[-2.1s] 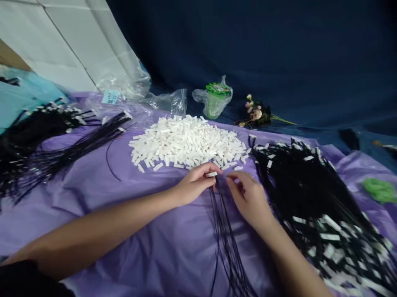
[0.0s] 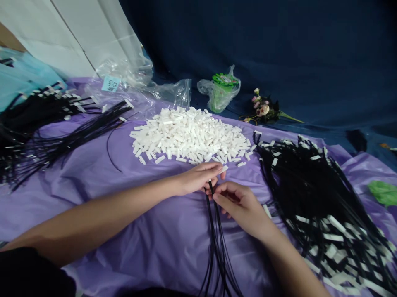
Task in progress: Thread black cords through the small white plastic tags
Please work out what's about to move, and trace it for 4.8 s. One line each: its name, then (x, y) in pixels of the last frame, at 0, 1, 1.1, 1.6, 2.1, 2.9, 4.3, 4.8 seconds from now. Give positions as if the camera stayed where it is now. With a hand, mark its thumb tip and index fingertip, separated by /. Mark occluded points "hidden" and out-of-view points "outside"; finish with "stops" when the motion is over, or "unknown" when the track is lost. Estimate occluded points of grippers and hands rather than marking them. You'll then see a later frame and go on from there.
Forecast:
bundle of black cords: (215, 229) (217, 220) stops
right hand: (213, 195)/(213, 199) (286, 168)/(274, 170) (301, 164)/(286, 167) (243, 181)/(242, 178) (242, 180)/(242, 181) (238, 181)/(240, 180) (235, 181)/(237, 175) (221, 195)/(218, 198)

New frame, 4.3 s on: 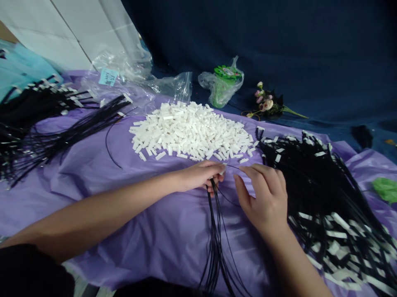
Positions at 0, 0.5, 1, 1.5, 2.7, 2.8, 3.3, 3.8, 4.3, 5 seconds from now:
right hand: (238, 178)/(240, 172) (223, 192)/(220, 195) (225, 184)/(225, 187) (312, 162)/(294, 162) (247, 183)/(251, 193) (248, 183)/(251, 194) (246, 184)/(248, 192) (250, 180)/(250, 185) (243, 180)/(240, 175) (243, 178)/(240, 175)

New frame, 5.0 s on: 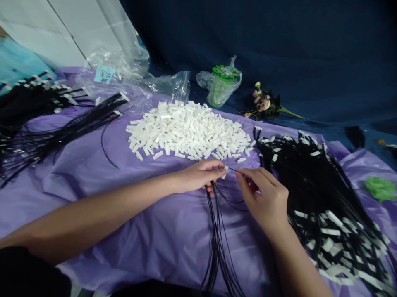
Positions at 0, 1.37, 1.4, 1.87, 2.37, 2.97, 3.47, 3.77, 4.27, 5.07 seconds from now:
small white plastic tag: (225, 172) (217, 162) (217, 162) (218, 163) (220, 167) (220, 168) (220, 170) (221, 173) (222, 176) (220, 167)
left hand: (230, 170)/(224, 178) (222, 161)/(217, 167) (222, 161)/(217, 167) (221, 161)/(216, 167) (226, 166)/(220, 172) (224, 168)/(220, 173) (225, 169)/(220, 175) (225, 173)/(221, 177) (227, 177)/(225, 180) (224, 167)/(220, 172)
right hand: (240, 177)/(238, 174) (237, 183)/(235, 180) (239, 183)/(236, 179) (303, 160)/(291, 160) (257, 175)/(252, 170) (247, 176)/(243, 174) (245, 181)/(238, 175) (244, 181)/(238, 173) (237, 182)/(231, 177) (222, 193)/(221, 197)

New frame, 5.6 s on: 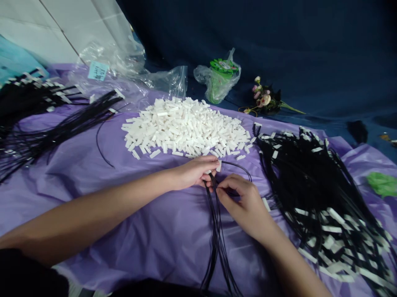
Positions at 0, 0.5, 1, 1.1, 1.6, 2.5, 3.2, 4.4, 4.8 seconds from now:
small white plastic tag: (219, 166) (218, 166) (219, 167) (219, 167) (222, 169) (223, 169) (224, 170) stops
left hand: (223, 165)/(217, 171) (224, 165)/(218, 170) (224, 166)/(218, 171) (224, 167)/(218, 172) (227, 170)/(222, 173) (228, 167)/(224, 175) (228, 168)/(226, 172) (227, 172)/(227, 175) (225, 175)/(228, 174)
right hand: (220, 190)/(217, 195) (261, 169)/(251, 175) (354, 161)/(340, 160) (337, 161)/(332, 159) (243, 190)/(240, 166) (244, 172)/(240, 186) (246, 168)/(240, 185) (245, 171)/(243, 191) (244, 174)/(245, 197)

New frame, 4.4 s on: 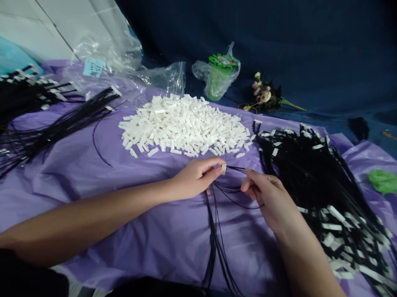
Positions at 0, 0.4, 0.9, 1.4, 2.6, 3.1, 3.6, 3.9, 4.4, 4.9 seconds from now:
small white plastic tag: (223, 168) (224, 170) (223, 171) (222, 173) (216, 161) (215, 160) (217, 161) (217, 163) (218, 167) (218, 169)
left hand: (225, 170)/(226, 173) (224, 173)/(226, 172) (226, 170)/(222, 177) (226, 173)/(223, 179) (220, 159)/(216, 166) (219, 158)/(214, 164) (219, 160)/(216, 164) (220, 162)/(216, 167) (222, 165)/(218, 171) (222, 168)/(219, 173)
right hand: (243, 169)/(242, 189) (243, 172)/(244, 196) (237, 176)/(236, 171) (231, 174)/(230, 171) (215, 197)/(217, 200) (229, 181)/(226, 181) (280, 162)/(267, 163) (336, 161)/(316, 153) (248, 179)/(242, 177) (242, 178)/(240, 181)

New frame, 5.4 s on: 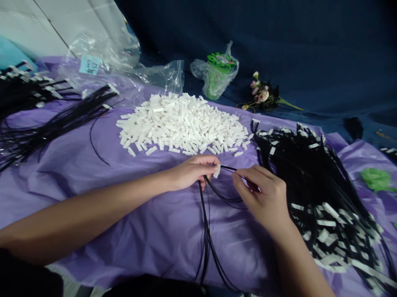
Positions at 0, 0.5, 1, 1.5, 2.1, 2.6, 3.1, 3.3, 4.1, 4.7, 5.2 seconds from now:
right hand: (237, 177)/(234, 177) (233, 176)/(230, 174) (216, 198)/(211, 204) (301, 171)/(303, 175) (245, 178)/(245, 183) (244, 178)/(243, 185) (246, 178)/(243, 184) (245, 179)/(243, 184) (243, 179)/(241, 184) (236, 176)/(233, 172) (234, 175)/(231, 172)

